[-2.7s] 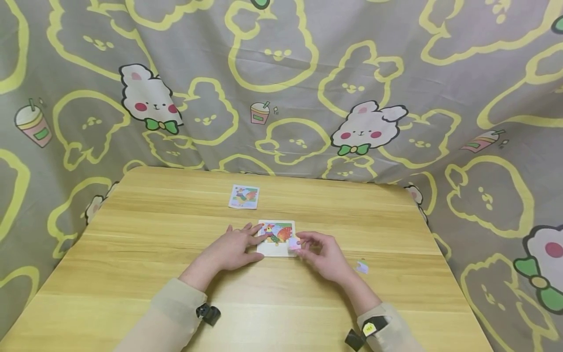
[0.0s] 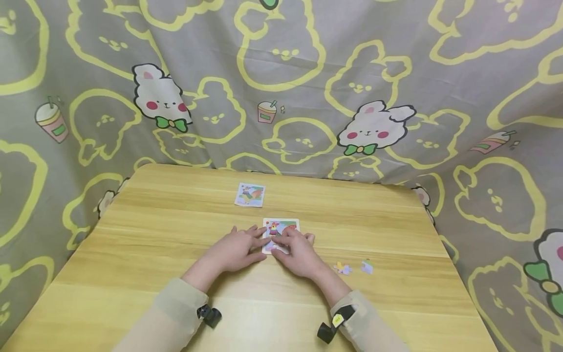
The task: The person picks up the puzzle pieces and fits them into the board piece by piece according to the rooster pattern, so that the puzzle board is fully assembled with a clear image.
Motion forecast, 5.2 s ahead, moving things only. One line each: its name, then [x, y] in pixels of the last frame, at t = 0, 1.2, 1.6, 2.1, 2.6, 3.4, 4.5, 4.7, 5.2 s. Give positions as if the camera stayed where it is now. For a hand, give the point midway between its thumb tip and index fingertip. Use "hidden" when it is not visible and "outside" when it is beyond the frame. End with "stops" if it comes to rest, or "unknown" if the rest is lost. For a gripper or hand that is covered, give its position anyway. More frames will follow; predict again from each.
right hand: [272, 246] [272, 246] [273, 245] [279, 252] [303, 254] [339, 262] [343, 272] stops

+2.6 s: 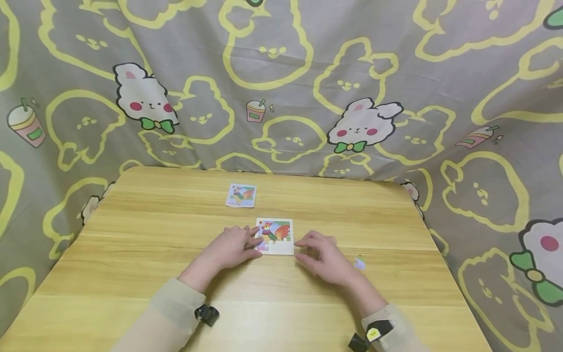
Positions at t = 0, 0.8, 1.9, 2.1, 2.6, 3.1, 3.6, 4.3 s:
yellow and lavender puzzle piece: hidden hidden [336, 265] [335, 264] [333, 260] [336, 260] [319, 251] [298, 247]
right hand: [295, 254] [331, 260] [336, 270] [335, 269] [334, 266] [335, 265] [320, 257] [295, 251]

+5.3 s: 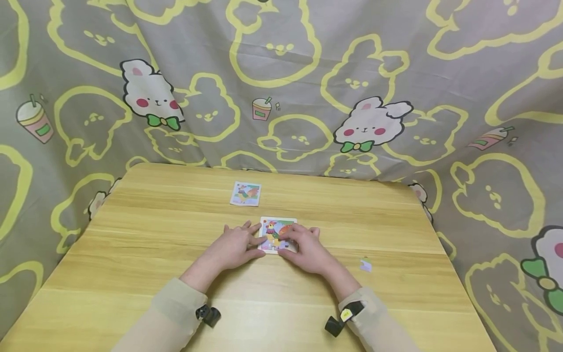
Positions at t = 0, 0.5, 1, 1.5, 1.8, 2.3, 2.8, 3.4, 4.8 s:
right hand: [278, 248] [278, 246] [280, 247] [280, 248] [280, 249] [283, 250] [322, 259] [362, 262] [363, 265]

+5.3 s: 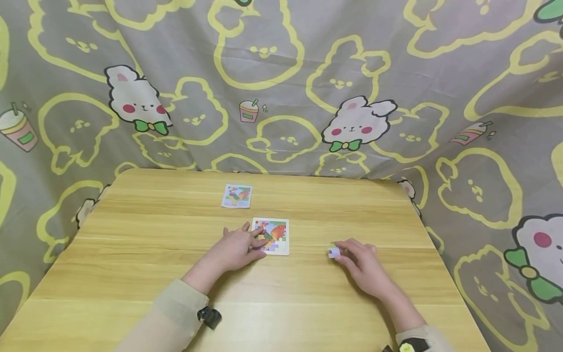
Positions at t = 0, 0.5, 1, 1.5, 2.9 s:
green and lavender puzzle piece: [333, 252] [297, 247] [282, 245] stops
right hand: [336, 254] [299, 248] [284, 246] stops

